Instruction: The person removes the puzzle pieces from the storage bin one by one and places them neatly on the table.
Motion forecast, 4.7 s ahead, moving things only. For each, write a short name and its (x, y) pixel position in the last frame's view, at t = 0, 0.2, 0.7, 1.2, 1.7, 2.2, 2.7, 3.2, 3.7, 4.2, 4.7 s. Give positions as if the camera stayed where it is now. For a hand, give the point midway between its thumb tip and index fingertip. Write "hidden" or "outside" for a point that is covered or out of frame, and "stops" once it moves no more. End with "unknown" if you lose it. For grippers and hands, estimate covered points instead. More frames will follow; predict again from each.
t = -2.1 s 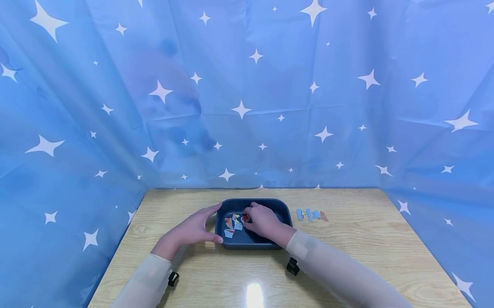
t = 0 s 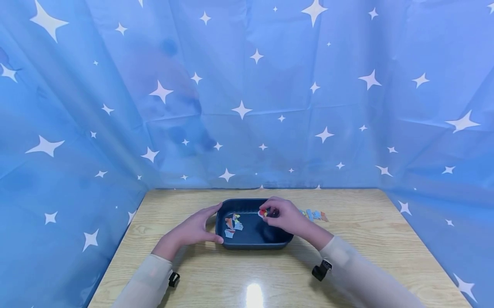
red and cream puzzle piece: (263, 213) (270, 211) (291, 208) (307, 207) (323, 208) (331, 210) (333, 213) stops
right hand: (267, 216) (273, 214) (290, 209) (307, 207) (323, 208) (333, 210) (338, 215) (336, 217) (336, 217) (334, 213) (316, 204)

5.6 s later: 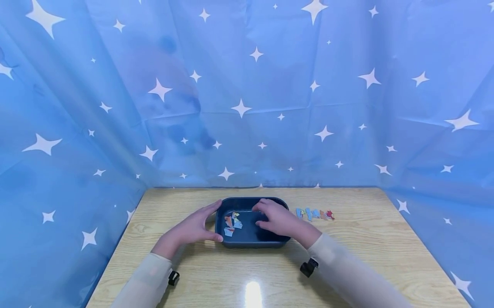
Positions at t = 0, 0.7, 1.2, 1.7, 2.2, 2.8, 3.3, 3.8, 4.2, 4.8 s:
light blue and yellow puzzle piece: (237, 221) (237, 221) (237, 222) (239, 223) (242, 223) (249, 218) (257, 214) (269, 212) (281, 209) (303, 207)
right hand: (260, 217) (241, 223) (240, 222) (242, 223) (245, 225) (252, 218) (260, 213) (272, 211) (284, 208) (309, 205)

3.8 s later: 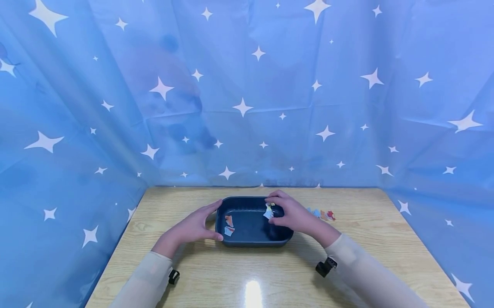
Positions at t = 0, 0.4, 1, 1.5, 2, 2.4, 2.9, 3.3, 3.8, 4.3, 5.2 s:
light blue and yellow puzzle piece: (269, 211) (281, 209) (304, 207) (319, 209) (330, 210) (338, 211) (341, 216) stops
right hand: (272, 210) (285, 208) (309, 206) (323, 207) (334, 208) (341, 210) (345, 215) (344, 218) (344, 218) (345, 218) (342, 210)

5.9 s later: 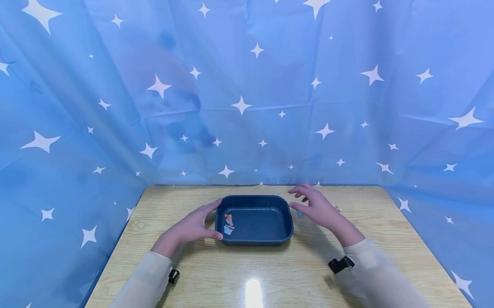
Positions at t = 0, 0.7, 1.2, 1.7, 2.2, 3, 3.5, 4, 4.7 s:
light blue puzzle piece with dark red edge: (228, 229) (228, 229) (228, 229) (228, 229) (229, 230) (231, 223) (240, 219) (249, 214) (267, 206)
right hand: (294, 198) (245, 220) (233, 229) (232, 231) (232, 232) (234, 224) (243, 220) (252, 215) (270, 207)

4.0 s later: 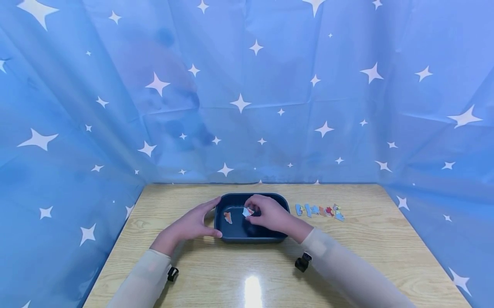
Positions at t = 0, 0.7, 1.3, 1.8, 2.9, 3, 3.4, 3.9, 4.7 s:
light blue puzzle piece with dark red edge: (248, 212) (266, 205) (288, 201) (306, 200) (335, 201) (337, 201) (344, 205) (346, 208) (347, 210)
right hand: (251, 214) (269, 206) (292, 202) (310, 201) (340, 202) (342, 203) (349, 206) (353, 209) (354, 212)

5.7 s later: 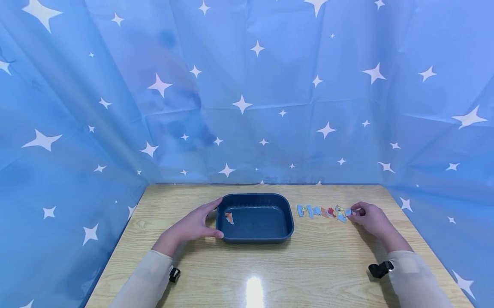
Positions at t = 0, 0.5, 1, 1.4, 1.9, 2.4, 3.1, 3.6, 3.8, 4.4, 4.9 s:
orange puzzle piece: (229, 218) (229, 218) (229, 218) (229, 218) (229, 218) (229, 218) (229, 218) (231, 218) (232, 218) (237, 217) (248, 212)
right hand: (357, 214) (355, 212) (334, 201) (296, 204) (260, 213) (241, 218) (233, 218) (234, 218) (235, 219) (240, 219) (251, 213)

